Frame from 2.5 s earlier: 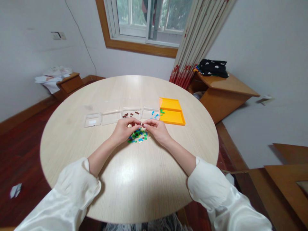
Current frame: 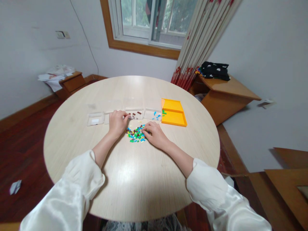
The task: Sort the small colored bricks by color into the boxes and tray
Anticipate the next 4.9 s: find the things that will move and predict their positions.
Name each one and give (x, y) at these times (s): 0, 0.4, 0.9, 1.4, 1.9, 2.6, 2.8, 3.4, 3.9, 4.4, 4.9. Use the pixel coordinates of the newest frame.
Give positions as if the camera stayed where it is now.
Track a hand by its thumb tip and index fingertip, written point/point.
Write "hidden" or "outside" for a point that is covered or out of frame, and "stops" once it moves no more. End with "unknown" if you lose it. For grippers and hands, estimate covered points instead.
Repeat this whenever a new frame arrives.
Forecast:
left hand: (129, 115)/(129, 118) (128, 113)/(125, 121) (136, 122)/(134, 126) (138, 129)/(139, 129) (141, 129)/(138, 131) (140, 128)/(139, 131) (141, 125)/(140, 127) (142, 121)/(144, 119) (141, 122)/(142, 120) (142, 123)/(143, 121) (143, 123)/(143, 123)
right hand: (143, 131)/(141, 133) (146, 129)/(140, 128) (142, 129)/(141, 129) (142, 129)/(141, 129) (146, 122)/(146, 126) (154, 115)/(155, 127) (157, 114)/(156, 124) (151, 117)/(151, 121) (148, 120)/(148, 120) (147, 121)/(146, 121) (146, 121)/(146, 123)

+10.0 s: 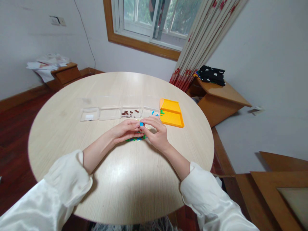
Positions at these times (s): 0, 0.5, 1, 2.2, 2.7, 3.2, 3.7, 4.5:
blue brick piece: (141, 124) (142, 123) (141, 123) (141, 124) (136, 117) (130, 111) (131, 113) (119, 105)
left hand: (141, 125)/(143, 127) (140, 124)/(139, 127) (140, 124)/(138, 127) (140, 124)/(137, 126) (136, 118)/(134, 119) (131, 113)/(128, 113) (133, 114)/(130, 114) (122, 104)/(118, 106)
right hand: (141, 126)/(139, 124) (142, 125)/(139, 122) (141, 125)/(139, 122) (141, 126)/(138, 123) (143, 123)/(141, 119) (143, 131)/(140, 133) (143, 131)/(139, 134) (146, 127)/(141, 129)

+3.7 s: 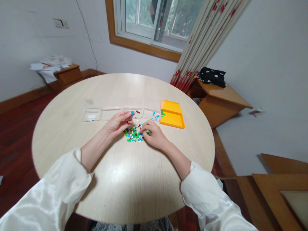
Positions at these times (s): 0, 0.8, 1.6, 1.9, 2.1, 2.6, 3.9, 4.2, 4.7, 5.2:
blue brick piece: (132, 113) (121, 105) (144, 124) (143, 124) (146, 120) (159, 116) hidden hidden hidden hidden
left hand: (134, 114)/(131, 114) (124, 105)/(120, 107) (145, 125)/(142, 126) (144, 125)/(142, 125) (143, 122)/(141, 122) (141, 119)/(139, 119) (134, 115)/(133, 115) (133, 114)/(132, 115) (129, 111)/(129, 117) (130, 120)/(133, 122)
right hand: (144, 131)/(140, 134) (147, 127)/(142, 130) (143, 125)/(141, 124) (143, 126)/(140, 124) (147, 121)/(145, 120) (160, 115)/(158, 114) (165, 112)/(162, 118) (163, 113)/(161, 116) (161, 115)/(158, 112) (143, 125)/(139, 120)

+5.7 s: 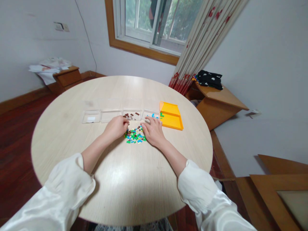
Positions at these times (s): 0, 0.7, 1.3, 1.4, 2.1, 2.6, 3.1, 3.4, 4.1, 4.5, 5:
small white brick: hidden hidden (141, 124) (141, 124) (120, 110) (111, 113) hidden hidden hidden hidden hidden
left hand: (127, 124)/(130, 125) (127, 122)/(131, 122) (140, 125)/(142, 125) (141, 125)/(142, 126) (118, 110)/(119, 111) (108, 114)/(111, 114) (111, 111)/(112, 114) (126, 116)/(123, 122) (132, 121)/(130, 126) (134, 122)/(132, 126) (140, 126)/(140, 127)
right hand: (142, 126)/(140, 125) (150, 127)/(148, 129) (142, 124)/(141, 127) (142, 124)/(141, 127) (143, 124)/(140, 124) (145, 126)/(140, 125) (146, 127)/(140, 126) (146, 128)/(139, 127) (147, 128)/(145, 129) (147, 126)/(146, 127) (144, 126)/(142, 126)

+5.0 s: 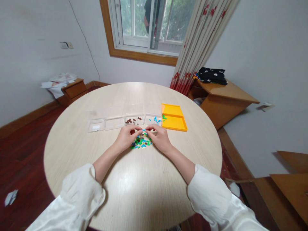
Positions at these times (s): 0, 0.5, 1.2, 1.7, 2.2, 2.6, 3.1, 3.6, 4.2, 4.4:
tiny light blue brick: (144, 130) (143, 131) (143, 131) (159, 119) hidden hidden hidden hidden hidden hidden
left hand: (143, 131)/(143, 132) (142, 131)/(142, 133) (140, 131)/(141, 133) (132, 124)/(132, 128) (128, 124)/(128, 130) (128, 126)/(129, 130) (129, 127)/(130, 130) stops
right hand: (146, 131)/(145, 131) (146, 132)/(143, 131) (143, 132)/(142, 133) (159, 118)/(159, 119) (152, 128)/(149, 128) (150, 134)/(146, 134) (149, 135)/(146, 135) stops

